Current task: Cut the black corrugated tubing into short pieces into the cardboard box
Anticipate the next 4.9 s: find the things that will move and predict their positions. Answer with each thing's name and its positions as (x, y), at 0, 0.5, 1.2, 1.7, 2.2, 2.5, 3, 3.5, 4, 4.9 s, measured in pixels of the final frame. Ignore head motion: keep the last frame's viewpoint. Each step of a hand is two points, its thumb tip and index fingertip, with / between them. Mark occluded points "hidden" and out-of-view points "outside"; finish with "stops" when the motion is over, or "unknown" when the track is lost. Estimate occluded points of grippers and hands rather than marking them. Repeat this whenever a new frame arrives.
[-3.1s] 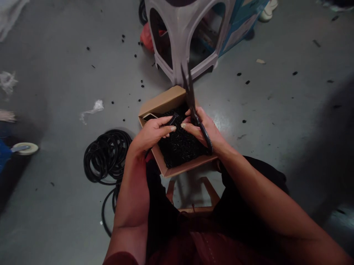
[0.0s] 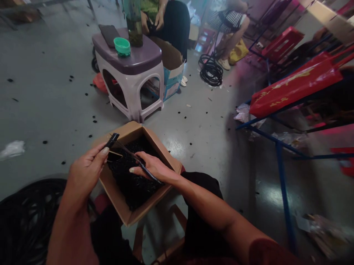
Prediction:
long black corrugated tubing: hidden (117, 145) (118, 148) (122, 152) (121, 153) (120, 154) (120, 156) (119, 157) (124, 153) (120, 153)
right hand: (129, 171)/(132, 159) (131, 171)/(132, 160) (133, 170)/(135, 158) (132, 171)/(134, 160) (134, 168)/(137, 164) (135, 167)/(138, 164) stops

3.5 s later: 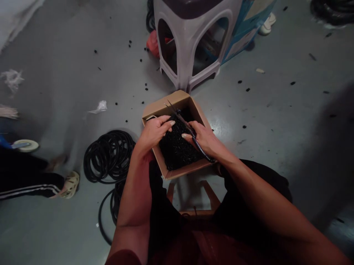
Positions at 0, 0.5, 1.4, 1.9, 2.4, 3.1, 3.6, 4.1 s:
large black scissors: (189, 129) (190, 128) (190, 127) (191, 128) (189, 131) (194, 123) (190, 117) (185, 119)
long black corrugated tubing: (171, 119) (174, 117) (173, 116) (173, 118) (170, 120) (168, 120) (170, 114) (172, 110)
left hand: (174, 121)/(174, 128) (175, 121)/(177, 117) (175, 120)/(177, 126) (175, 123)/(177, 127) (170, 125)/(174, 124) (174, 117)/(178, 121) (165, 99)/(176, 99) (178, 103)/(179, 98)
right hand: (183, 135)/(186, 130) (183, 135)/(187, 128) (184, 133)/(188, 131) (185, 135)/(188, 130) (186, 136)/(189, 134) (188, 128)/(191, 131) (179, 132)/(184, 123) (177, 135)/(179, 124)

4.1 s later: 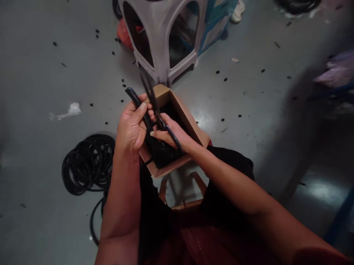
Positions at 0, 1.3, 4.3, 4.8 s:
large black scissors: (159, 116) (210, 109) hidden (304, 174)
long black corrugated tubing: (142, 109) (166, 133) hidden (263, 241)
left hand: (147, 100)/(147, 95) (151, 144)/(152, 138) unknown
right hand: (152, 135)/(153, 123) (195, 115)/(196, 107) unknown

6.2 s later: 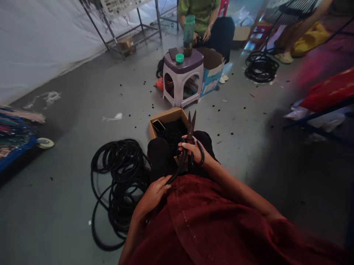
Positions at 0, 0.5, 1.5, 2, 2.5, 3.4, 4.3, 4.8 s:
large black scissors: (190, 138) (187, 145) (189, 161) (189, 161) (189, 161) (186, 155) stops
long black corrugated tubing: (178, 169) (178, 161) (172, 156) (173, 157) (174, 158) (172, 156) (173, 148) (173, 147)
left hand: (169, 185)/(175, 177) (181, 166)/(178, 158) (171, 160)/(172, 153) (172, 162)/(175, 155) (173, 161)/(176, 155) (176, 150)/(178, 154) (175, 151)/(175, 147) (174, 149)/(175, 148)
right hand: (182, 144)/(183, 138) (178, 151)/(181, 145) (187, 172)/(185, 159) (186, 172)/(184, 159) (186, 167)/(184, 161) (185, 160)/(184, 157) (184, 160)/(185, 159) (182, 157)/(185, 158)

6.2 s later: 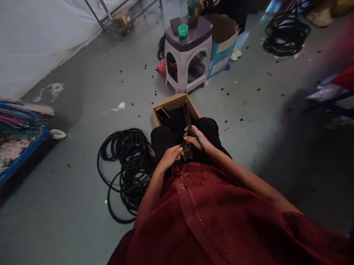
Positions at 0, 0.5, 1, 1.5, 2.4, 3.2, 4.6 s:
large black scissors: (191, 129) (190, 143) (189, 146) (188, 147) (188, 148) (189, 148) (190, 139)
long black corrugated tubing: (183, 143) (168, 138) (171, 142) (173, 146) (174, 146) (175, 145) (175, 134)
left hand: (182, 147)/(185, 150) (173, 144)/(168, 134) (172, 146)/(173, 139) (173, 148)/(178, 146) (174, 148)/(179, 147) (175, 146)/(180, 147) (177, 139)/(178, 133)
right hand: (184, 138)/(186, 131) (188, 149)/(187, 144) (187, 156)/(186, 147) (184, 157)/(184, 147) (184, 156)/(184, 148) (186, 154)/(185, 149) (186, 142)/(189, 145)

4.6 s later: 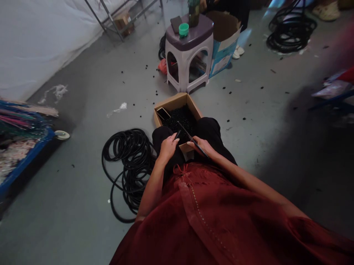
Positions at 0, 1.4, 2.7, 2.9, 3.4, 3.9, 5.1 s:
large black scissors: (191, 139) (192, 149) stops
long black corrugated tubing: (177, 135) (178, 144) stops
left hand: (178, 139)/(180, 133) (177, 146)/(178, 140) (179, 146)/(182, 146) (178, 147)/(181, 154) (178, 147)/(180, 154) (179, 147)/(179, 145) (178, 147)/(179, 149)
right hand: (188, 142)/(191, 145) (190, 157)/(192, 151) (190, 154)/(192, 152) (190, 155)/(192, 152) (191, 154)/(193, 152) (190, 153)/(191, 147) (189, 153)/(188, 148)

